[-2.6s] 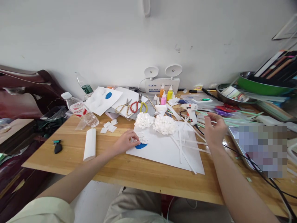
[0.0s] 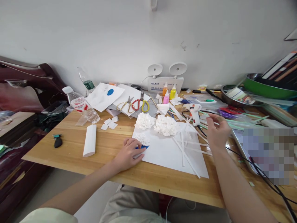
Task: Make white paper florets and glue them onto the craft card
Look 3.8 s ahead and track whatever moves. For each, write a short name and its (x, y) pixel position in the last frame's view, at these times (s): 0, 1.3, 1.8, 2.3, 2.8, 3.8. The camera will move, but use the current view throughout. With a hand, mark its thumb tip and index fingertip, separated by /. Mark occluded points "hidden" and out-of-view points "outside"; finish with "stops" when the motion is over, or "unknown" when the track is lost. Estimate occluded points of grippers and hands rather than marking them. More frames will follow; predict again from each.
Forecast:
left hand: (143, 153)/(147, 150) (145, 169)/(152, 168) (161, 174)/(164, 157) (165, 168)/(164, 147) (164, 161)/(164, 144) (144, 179)/(153, 170)
right hand: (210, 118)/(208, 115) (210, 118)/(208, 114) (210, 118)/(208, 115) (208, 118)/(206, 115) (209, 119)/(206, 115) (197, 120)/(194, 118)

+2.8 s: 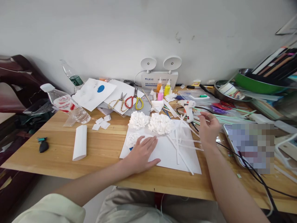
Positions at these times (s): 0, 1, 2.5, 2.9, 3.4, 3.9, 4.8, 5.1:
left hand: (159, 161)/(159, 143) (138, 181)/(147, 171) (138, 168)/(147, 163) (149, 147)/(148, 147) (146, 143)/(147, 147) (142, 160)/(142, 162) (151, 136)/(149, 139) (150, 131)/(149, 139)
right hand: (202, 116)/(200, 112) (191, 118)/(189, 116) stops

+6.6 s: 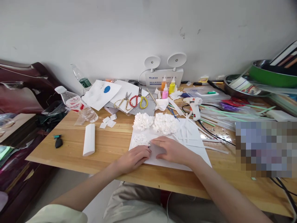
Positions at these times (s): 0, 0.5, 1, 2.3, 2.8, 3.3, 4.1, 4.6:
left hand: (146, 159)/(149, 161) (150, 169)/(149, 174) (135, 216)/(130, 220) (101, 113)/(101, 120) (101, 111)/(100, 114) (108, 112)/(104, 116) (111, 114)/(107, 119) (107, 112)/(104, 116)
right hand: (158, 156)/(150, 144) (158, 158)/(149, 143) (157, 158)/(149, 143) (213, 179)/(206, 170) (215, 169)/(214, 165) (213, 170)/(211, 165) stops

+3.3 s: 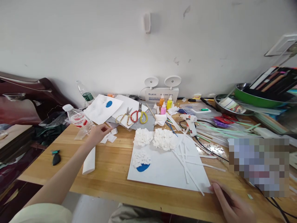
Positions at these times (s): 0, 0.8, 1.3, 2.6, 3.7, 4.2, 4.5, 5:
left hand: (112, 128)/(108, 132) (114, 130)/(110, 134) (111, 128)/(107, 132) (114, 131)/(113, 121) (106, 132)/(109, 126) (92, 144)/(95, 139) (113, 138)/(113, 132) (117, 132)/(116, 135)
right hand: (214, 189)/(212, 183) (214, 190)/(211, 184) (213, 191)/(211, 185) (215, 192)/(212, 186) (114, 129)/(114, 129) (115, 130)/(117, 129) (114, 132)/(121, 132) (134, 127)/(136, 127)

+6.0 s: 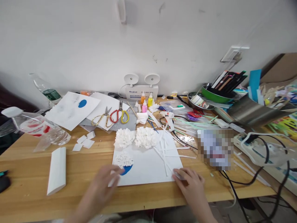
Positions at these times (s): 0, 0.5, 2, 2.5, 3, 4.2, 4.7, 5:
white paper strip: (164, 160) (166, 165) (141, 137) stops
left hand: (117, 176)/(122, 169) (147, 201)/(155, 182) (142, 139)/(143, 140) (142, 139)/(143, 141) (143, 139)/(146, 140) stops
right hand: (174, 175)/(175, 171) (177, 179)/(177, 173) (146, 139)/(145, 141) (145, 140)/(146, 142) (146, 140)/(146, 141) (146, 140)/(146, 138) (147, 140)/(146, 141) (146, 141)/(145, 142)

